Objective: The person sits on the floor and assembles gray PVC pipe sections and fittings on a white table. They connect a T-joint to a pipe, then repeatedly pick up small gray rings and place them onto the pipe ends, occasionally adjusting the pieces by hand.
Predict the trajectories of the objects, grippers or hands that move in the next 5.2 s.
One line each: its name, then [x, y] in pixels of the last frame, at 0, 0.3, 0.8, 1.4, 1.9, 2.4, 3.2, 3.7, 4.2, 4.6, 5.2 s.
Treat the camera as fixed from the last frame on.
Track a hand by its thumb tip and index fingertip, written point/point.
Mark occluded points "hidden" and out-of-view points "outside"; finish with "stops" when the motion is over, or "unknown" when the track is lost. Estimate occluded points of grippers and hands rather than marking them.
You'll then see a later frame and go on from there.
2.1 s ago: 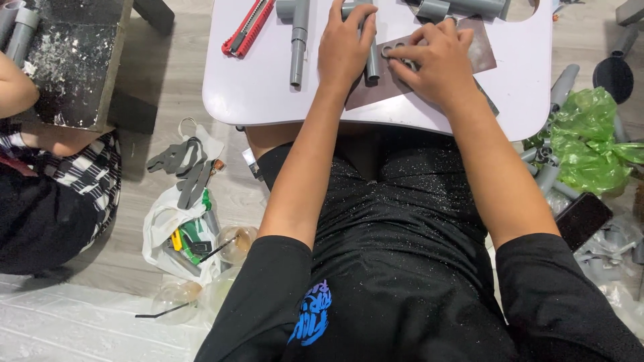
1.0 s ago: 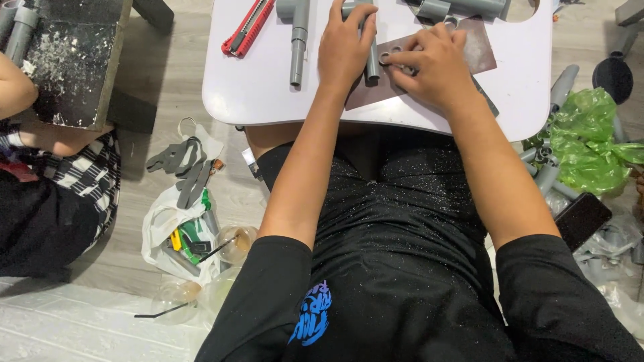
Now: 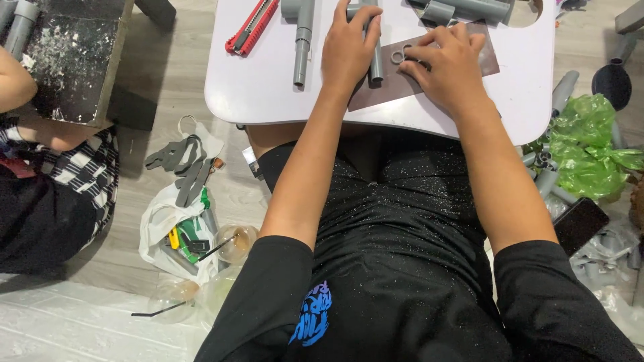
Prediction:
right hand: [398, 63]/[404, 56] [398, 57]/[401, 49] [396, 69]/[408, 65] [387, 61]/[398, 57] [403, 48]/[414, 52] [406, 57]/[420, 61] [400, 73]/[414, 71] [386, 80]/[395, 73] [396, 56]/[406, 55] [396, 59]/[407, 60] [385, 73]/[394, 69]

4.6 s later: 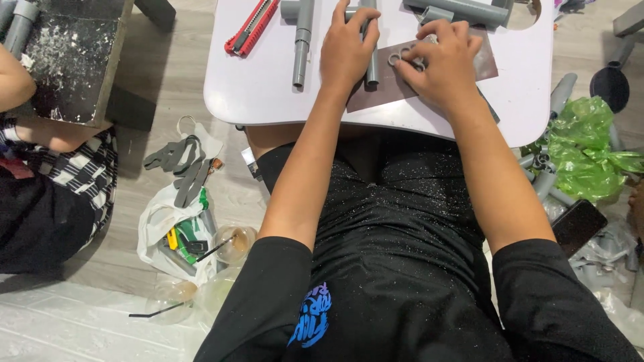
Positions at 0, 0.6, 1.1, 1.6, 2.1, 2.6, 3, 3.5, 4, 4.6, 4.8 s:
right hand: [395, 60]/[405, 61] [384, 74]/[393, 71] [392, 58]/[400, 55] [401, 65]/[417, 67] [390, 72]/[397, 67] [394, 58]/[403, 54] [396, 58]/[405, 55] [391, 73]/[402, 70] [384, 70]/[394, 62] [404, 63]/[420, 67] [386, 62]/[395, 56]

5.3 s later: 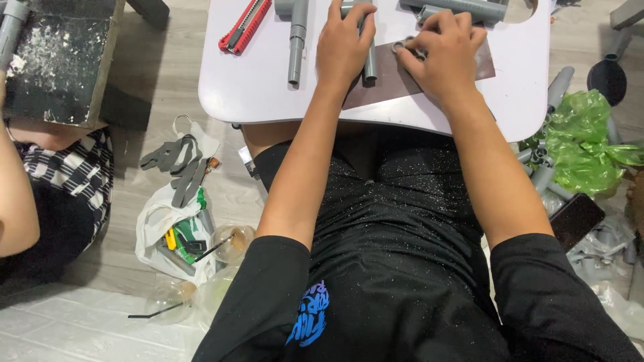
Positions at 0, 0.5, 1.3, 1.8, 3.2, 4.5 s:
bunch of small gray PVC rings: [410, 48] [408, 62] [405, 62] [396, 60] [398, 65] [410, 53]
right hand: [395, 47]/[406, 49] [393, 67]/[410, 68] [388, 65]/[407, 66] [384, 67]/[391, 57] [384, 72]/[396, 66] [400, 51]/[415, 55]

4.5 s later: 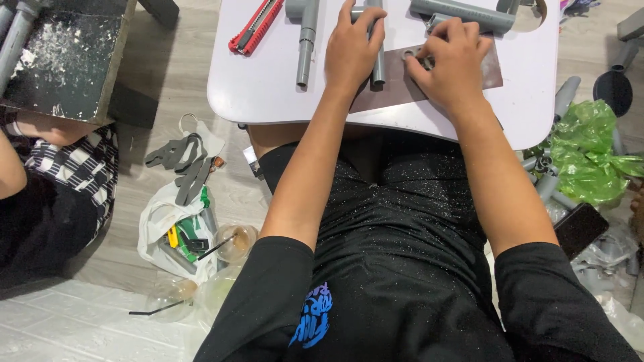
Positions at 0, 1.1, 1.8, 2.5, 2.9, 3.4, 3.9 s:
bunch of small gray PVC rings: [418, 58] [414, 60] [405, 64] [403, 71] [403, 66] [416, 58] [410, 72]
right hand: [407, 56]/[422, 61] [407, 60]/[419, 60] [390, 70]/[400, 65] [391, 75]/[398, 72] [390, 72]/[394, 64] [404, 57]/[415, 62] [395, 78]/[411, 77]

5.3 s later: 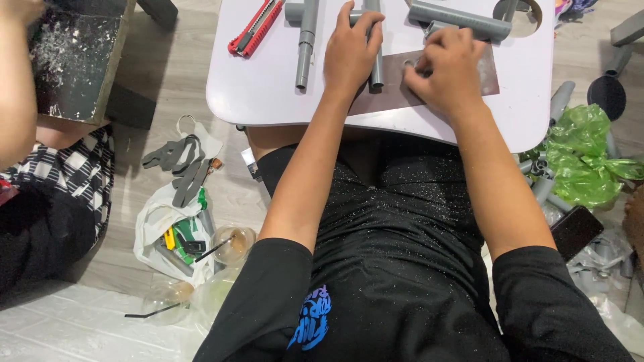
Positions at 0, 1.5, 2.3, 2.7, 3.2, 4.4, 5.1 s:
bunch of small gray PVC rings: [418, 66] [414, 68] [403, 72] [406, 70] [417, 62] [409, 67] [403, 70]
right hand: [407, 65]/[422, 71] [402, 69]/[418, 73] [389, 77]/[405, 80] [393, 71]/[409, 73] [407, 61]/[422, 69] [395, 73]/[409, 60] [388, 74]/[395, 62]

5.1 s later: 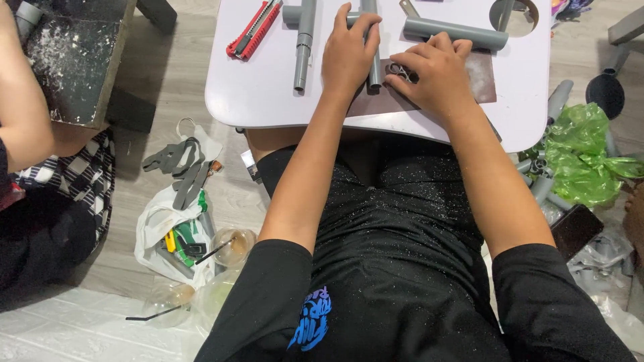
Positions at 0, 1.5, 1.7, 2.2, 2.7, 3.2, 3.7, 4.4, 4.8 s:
right hand: [385, 75]/[392, 62] [396, 77]/[394, 72] [389, 85]/[390, 83] [386, 73]/[401, 74] [401, 74]/[418, 81] [388, 76]/[406, 80] [394, 62]/[409, 64] [387, 73]/[402, 76] [389, 69]/[402, 65]

